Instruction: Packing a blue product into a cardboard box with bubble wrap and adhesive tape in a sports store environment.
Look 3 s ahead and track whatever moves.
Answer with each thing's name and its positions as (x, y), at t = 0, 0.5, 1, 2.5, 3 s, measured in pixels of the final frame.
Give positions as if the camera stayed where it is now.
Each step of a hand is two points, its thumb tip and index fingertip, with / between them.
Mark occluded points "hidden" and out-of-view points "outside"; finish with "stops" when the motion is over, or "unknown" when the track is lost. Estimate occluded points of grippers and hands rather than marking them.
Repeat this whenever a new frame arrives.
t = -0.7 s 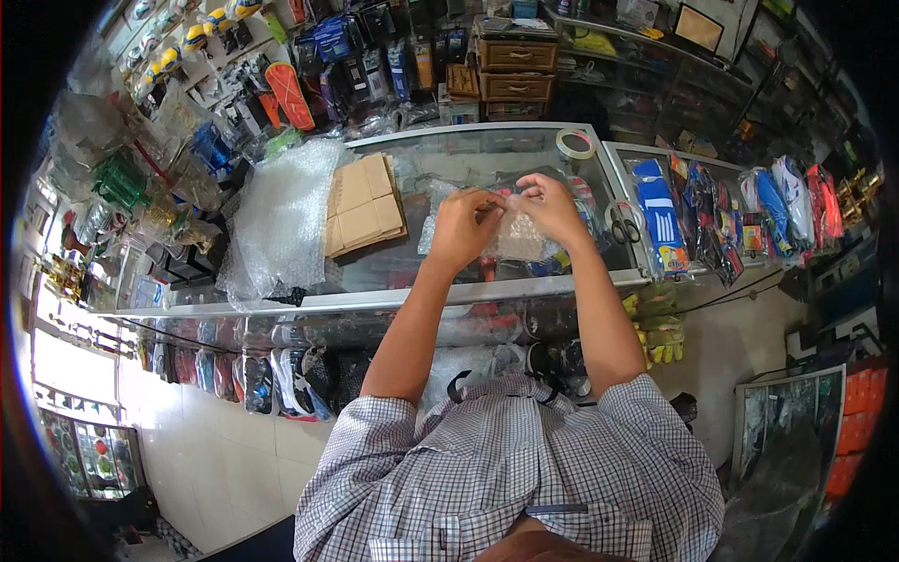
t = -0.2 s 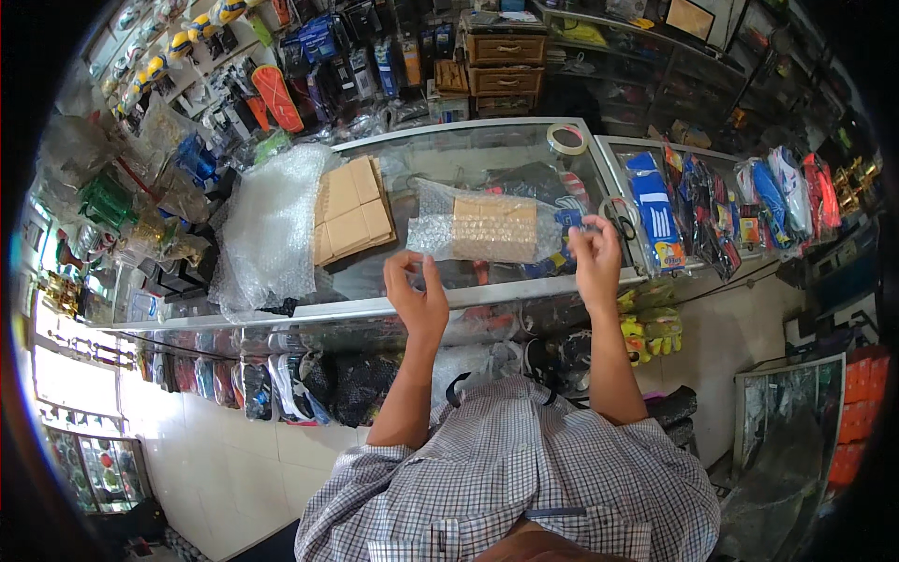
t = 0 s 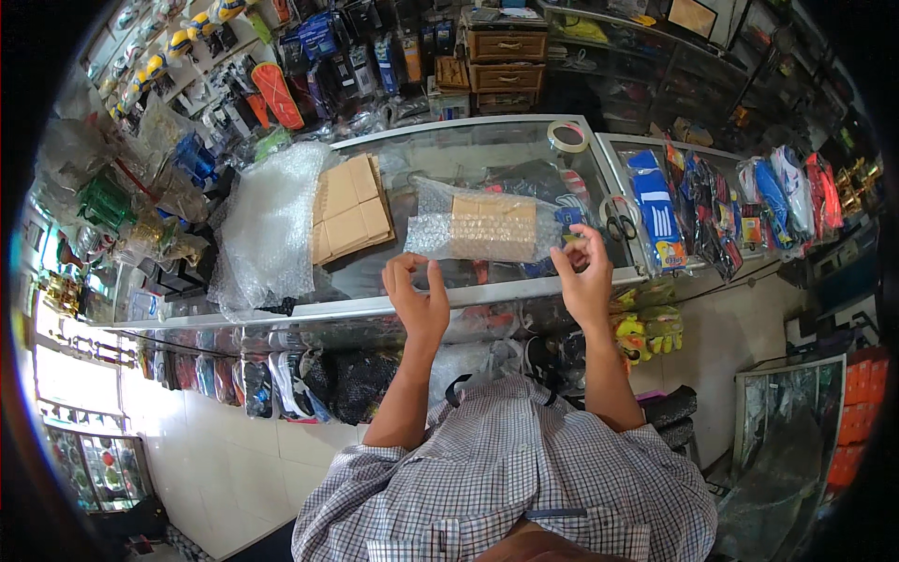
bubble-wrapped cardboard box: (493, 226) (490, 226) (501, 219) (580, 317) (640, 423)
left hand: (431, 259)/(422, 262) (439, 232)/(436, 231) (455, 220)/(421, 191) (562, 284)/(551, 232) (650, 394)/(662, 372)
right hand: (553, 247)/(571, 227) (544, 240)/(551, 223) (543, 249)/(577, 205) (554, 368)/(623, 337) (603, 450)/(658, 443)

